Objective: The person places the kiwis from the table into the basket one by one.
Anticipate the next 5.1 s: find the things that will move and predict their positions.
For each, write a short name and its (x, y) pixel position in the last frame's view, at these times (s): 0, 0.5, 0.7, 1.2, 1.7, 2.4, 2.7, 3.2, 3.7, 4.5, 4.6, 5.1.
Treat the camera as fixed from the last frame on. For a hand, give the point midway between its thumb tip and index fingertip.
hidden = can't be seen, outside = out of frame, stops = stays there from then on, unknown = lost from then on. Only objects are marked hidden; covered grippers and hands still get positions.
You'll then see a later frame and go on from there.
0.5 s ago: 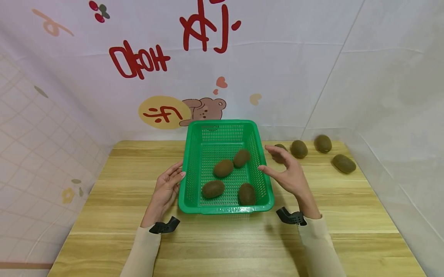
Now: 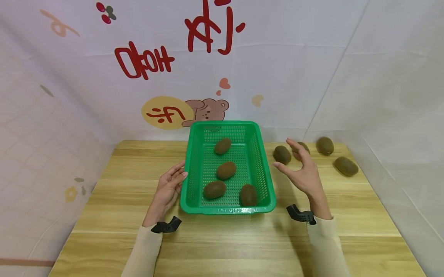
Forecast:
brown kiwi: (345, 166) (345, 166) (345, 166) (345, 166) (345, 166) (345, 166) (345, 166) (348, 167) (347, 167) (344, 167) (342, 167) (330, 167)
right hand: (283, 153) (300, 150) (308, 151) unknown

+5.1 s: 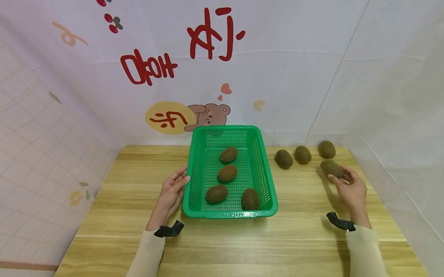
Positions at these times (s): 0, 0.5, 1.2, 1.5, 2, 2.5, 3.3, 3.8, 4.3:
brown kiwi: (332, 169) (321, 165) (308, 162) (304, 160) (290, 158) (278, 157) (261, 160) (251, 166) (234, 189)
right hand: (337, 171) (326, 168) (314, 165) (309, 163) (296, 161) (283, 160) (266, 162) (257, 167) (259, 166)

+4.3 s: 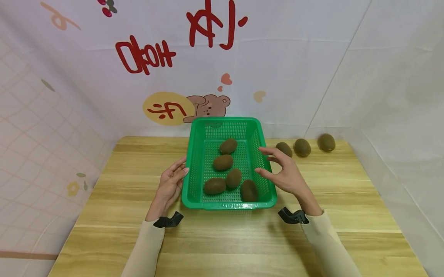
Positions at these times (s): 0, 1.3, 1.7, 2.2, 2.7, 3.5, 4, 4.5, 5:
brown kiwi: (283, 150) (283, 150) (283, 150) (283, 152) (284, 151) (282, 148) (279, 145) (273, 146) (266, 150)
right hand: (259, 160) (281, 149) (285, 149) (285, 150) (287, 150) (284, 148) (281, 145) (275, 146) (267, 150)

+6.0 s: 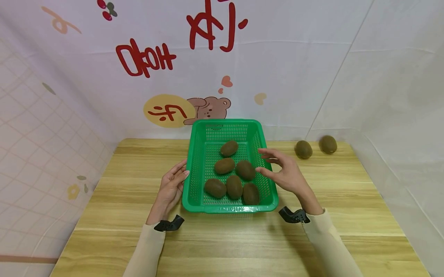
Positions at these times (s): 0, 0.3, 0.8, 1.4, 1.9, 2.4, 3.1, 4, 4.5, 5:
right hand: (258, 161) (261, 159) (268, 154) (279, 148) (293, 145) (304, 145) (307, 145) (308, 146) (305, 145) (301, 143)

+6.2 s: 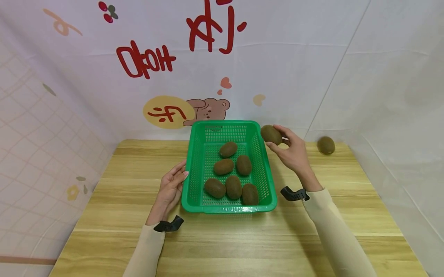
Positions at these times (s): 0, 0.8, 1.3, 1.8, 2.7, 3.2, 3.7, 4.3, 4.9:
brown kiwi: (271, 135) (253, 132) (244, 143) stops
right hand: (272, 134) (253, 131) (253, 133) (261, 134) (290, 135) (305, 136) (315, 136) unknown

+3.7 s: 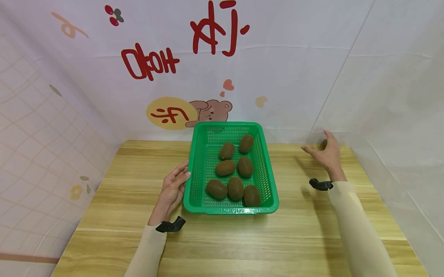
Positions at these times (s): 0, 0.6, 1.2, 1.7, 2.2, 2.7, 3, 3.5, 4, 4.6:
brown kiwi: (325, 145) (325, 145) (330, 147) (330, 148) (329, 146) (322, 146) (319, 147) (313, 149) (308, 148) (299, 148)

